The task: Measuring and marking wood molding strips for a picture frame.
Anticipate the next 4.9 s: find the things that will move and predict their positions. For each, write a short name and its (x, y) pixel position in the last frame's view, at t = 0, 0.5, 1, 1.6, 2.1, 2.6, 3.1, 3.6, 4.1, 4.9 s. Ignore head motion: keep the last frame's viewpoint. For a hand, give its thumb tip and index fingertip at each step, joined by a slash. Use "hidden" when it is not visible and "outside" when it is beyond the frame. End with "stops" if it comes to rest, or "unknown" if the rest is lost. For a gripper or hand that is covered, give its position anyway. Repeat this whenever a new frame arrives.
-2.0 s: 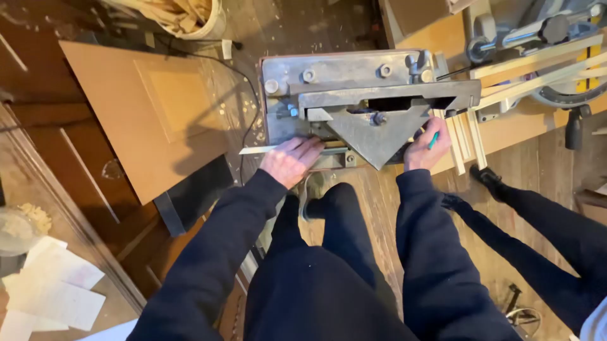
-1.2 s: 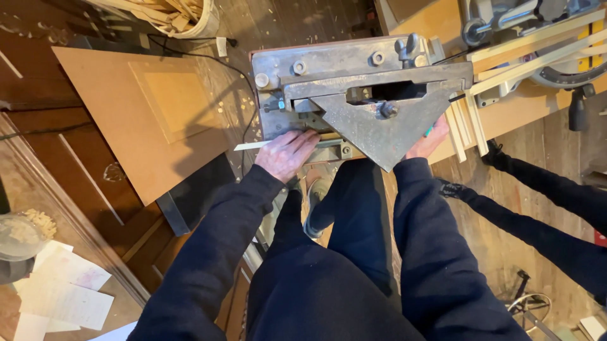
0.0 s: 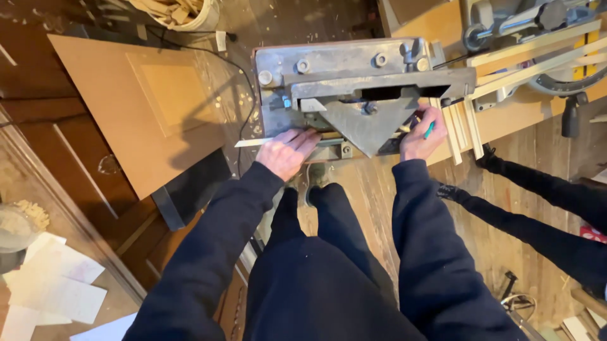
teal pencil: (430, 130) (428, 129) (422, 128) (454, 164) (516, 300) (537, 284) (530, 246) (486, 157) (439, 82) outside
short wood molding strip: (289, 140) (294, 139) (283, 147) (282, 217) (376, 302) (429, 304) (431, 278) (439, 279) (386, 291) (507, 235)
short wood molding strip: (436, 102) (436, 102) (436, 102) (436, 102) (436, 102) (436, 102) (436, 102) (436, 102) (429, 67) (568, 195)
left hand: (309, 150)/(317, 136) (310, 149)/(316, 137) (313, 153)/(312, 134) (303, 234)/(322, 219) (420, 321)/(457, 300) (463, 310)/(503, 293) (474, 284)/(512, 262) (454, 269)/(480, 257) (390, 291)/(376, 262) (539, 212)/(555, 142)
right hand: (431, 108)/(418, 109) (415, 112)/(423, 102) (428, 108)/(416, 106) (438, 142)/(440, 132) (456, 289)/(474, 284) (492, 274)/(506, 271) (491, 249)/(497, 242) (468, 150)/(468, 143) (429, 84)/(441, 79) (541, 242)/(583, 218)

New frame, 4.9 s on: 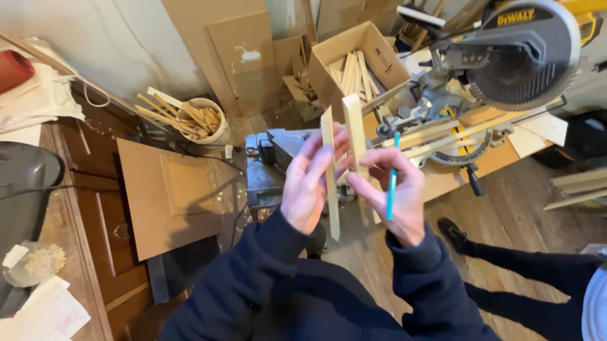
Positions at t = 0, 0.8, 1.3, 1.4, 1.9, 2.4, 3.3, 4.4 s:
teal pencil: (393, 177) (368, 135) (363, 139) (361, 146) (369, 147) (382, 80) (482, 232) (557, 212)
short wood molding strip: (331, 173) (336, 111) (328, 111) (317, 107) (319, 100) (367, 88) hidden hidden
short wood molding strip: (360, 156) (345, 104) (336, 104) (324, 101) (327, 97) (371, 79) (465, 217) (526, 163)
long wood molding strip: (467, 134) (467, 134) (467, 134) (467, 134) (467, 134) (467, 134) (443, 145) (368, 142)
left hand: (327, 149)/(336, 128) (334, 123)/(338, 95) (326, 123)/(333, 99) (318, 119)/(330, 97) (318, 111)/(334, 89) (294, 256)/(300, 241) (383, 170)/(393, 157) (357, 119)/(374, 89)
right hand: (352, 179)/(365, 163) (331, 134)/(343, 118) (326, 138)/(336, 120) (320, 142)/(333, 122) (330, 142)/(342, 121) (369, 83)/(376, 82) (458, 224)/(466, 215) (508, 192)/(533, 173)

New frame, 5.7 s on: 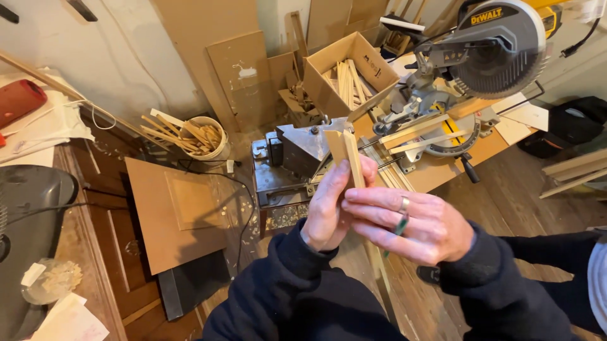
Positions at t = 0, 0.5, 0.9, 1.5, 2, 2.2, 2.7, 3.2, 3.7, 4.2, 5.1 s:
teal pencil: (398, 230) (395, 248) (388, 259) (388, 301) (383, 290) (378, 289) (390, 292) (390, 298) (390, 296) stops
short wood molding strip: (355, 175) (343, 194) (340, 201) (336, 274) (329, 275) (326, 271) (331, 265) (327, 274) (321, 276) (314, 276) (313, 274)
long wood molding strip: (358, 213) (333, 185) (329, 194) (330, 259) (327, 258) (326, 256) (343, 255) (344, 264) (352, 271) (348, 272) (347, 267)
left hand: (339, 162)/(365, 178) (326, 173)/(346, 183) (323, 183)/(345, 186) (319, 251)/(333, 257) (304, 258)/(326, 264) (303, 253)/(323, 259) (321, 273)/(294, 223) (313, 283)/(293, 237) (295, 282)/(285, 242) (286, 283)/(273, 248) (292, 299)/(262, 216)
right hand: (378, 233)/(363, 219) (344, 243)/(371, 214) (349, 240)/(362, 227) (337, 284)/(356, 278) (345, 300)/(358, 274) (339, 298)/(352, 270) (344, 289)/(361, 267) (344, 296)/(357, 273) (341, 296)/(355, 274) (339, 297)/(351, 274) (339, 294)/(349, 271)

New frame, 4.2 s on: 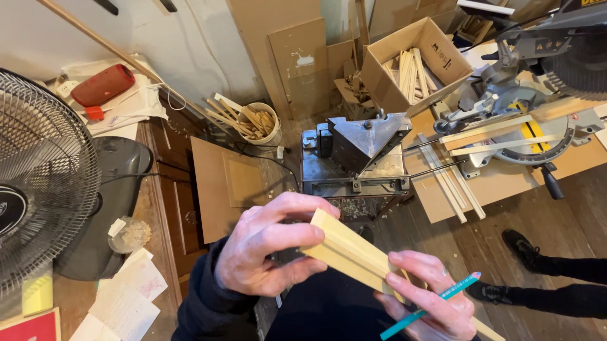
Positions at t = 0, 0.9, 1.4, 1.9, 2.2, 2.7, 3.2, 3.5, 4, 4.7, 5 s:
teal pencil: (431, 306) (428, 301) (420, 269) (410, 267) (409, 261) (437, 289) (426, 289) (423, 289) (420, 283) (395, 268) (403, 267)
short wood molding strip: (353, 268) (350, 266) (304, 243) (279, 227) (267, 215) (253, 187) (255, 188) (257, 189) (256, 187) (297, 200) (337, 211)
long wood molding strip: (391, 270) (388, 266) (365, 245) (358, 238) (352, 230) (361, 227) (359, 224) (362, 222) (362, 221) (361, 237) (401, 269)
left hand: (326, 269)/(318, 232) (331, 285)/(310, 199) (341, 265)/(348, 220) (314, 247)/(312, 194) (355, 259)/(356, 218) (336, 231)/(332, 196) (347, 233)/(342, 198) (349, 234)/(344, 200) (351, 232)/(346, 197) (353, 248)/(347, 221) (375, 262)/(369, 242)
right hand: (374, 294)/(391, 273) (375, 291)/(390, 270) (366, 277)/(381, 242) (359, 273)/(369, 240) (358, 270)/(369, 235) (410, 264)/(405, 246) (391, 257)/(398, 249) (385, 253)/(396, 247) (381, 250)/(395, 244) (360, 262)/(370, 236) (377, 261)/(384, 241)

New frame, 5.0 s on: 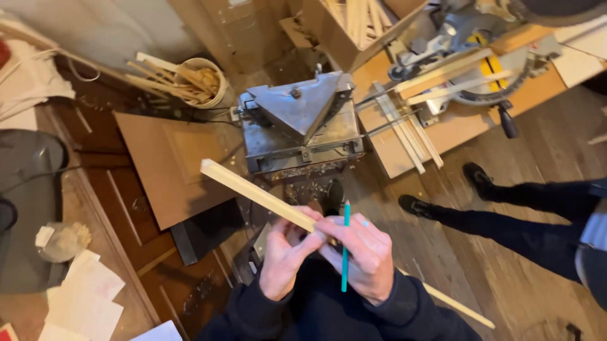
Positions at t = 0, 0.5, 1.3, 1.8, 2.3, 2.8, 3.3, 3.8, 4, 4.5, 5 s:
teal pencil: (345, 246) (428, 207) (407, 124) (387, 191) (391, 149) (402, 176) (392, 191) stops
short wood molding strip: (264, 199) (388, 151) (378, 97) (360, 86) stops
long wood molding strip: (346, 244) (318, 225) (315, 190) (350, 194) (385, 143) (399, 170) (406, 177) (403, 180) (398, 182) (402, 180) (395, 185)
left hand: (321, 238)/(314, 217) (313, 222)/(319, 220) (295, 187)/(301, 182) (280, 199)/(289, 194) (278, 183)/(274, 176) (293, 156)/(279, 144) (289, 163)/(280, 153) (289, 162)/(279, 151) (287, 158)/(286, 147) (298, 172)/(304, 156) (336, 149)/(325, 139)
right hand: (319, 242)/(321, 222) (398, 200)/(408, 195) (387, 122)/(397, 115) (373, 207)/(369, 198) (376, 153)/(371, 144) (388, 179)/(381, 171) (379, 196)/(373, 187) (377, 196)/(371, 188) stops

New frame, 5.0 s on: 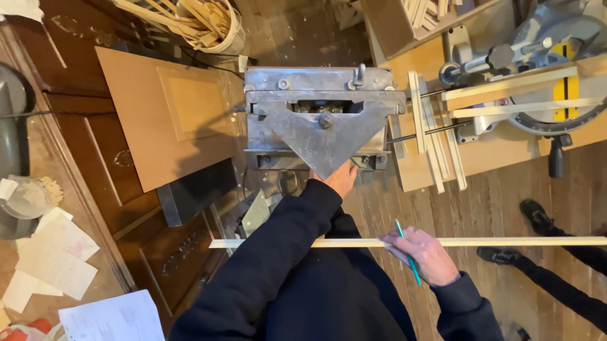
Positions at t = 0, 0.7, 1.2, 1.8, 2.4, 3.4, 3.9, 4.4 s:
teal pencil: (408, 252) (409, 245) (443, 203) (417, 155) (410, 165) (390, 177) stops
long wood molding strip: (417, 242) (419, 233) (429, 194) (409, 149) (405, 145) (404, 146) (395, 152) (403, 149)
left hand: (357, 167)/(347, 150) (355, 175)/(341, 153) (302, 203)/(308, 180) (280, 162)/(295, 142) (287, 158)/(291, 144) (288, 157)/(286, 142) stops
right hand: (389, 249)/(383, 237) (391, 242)/(387, 233) (424, 199)/(417, 188) (397, 155)/(394, 145) (392, 155)/(390, 146) (380, 170)/(380, 160) (375, 163)/(376, 148) (380, 171)/(380, 156)

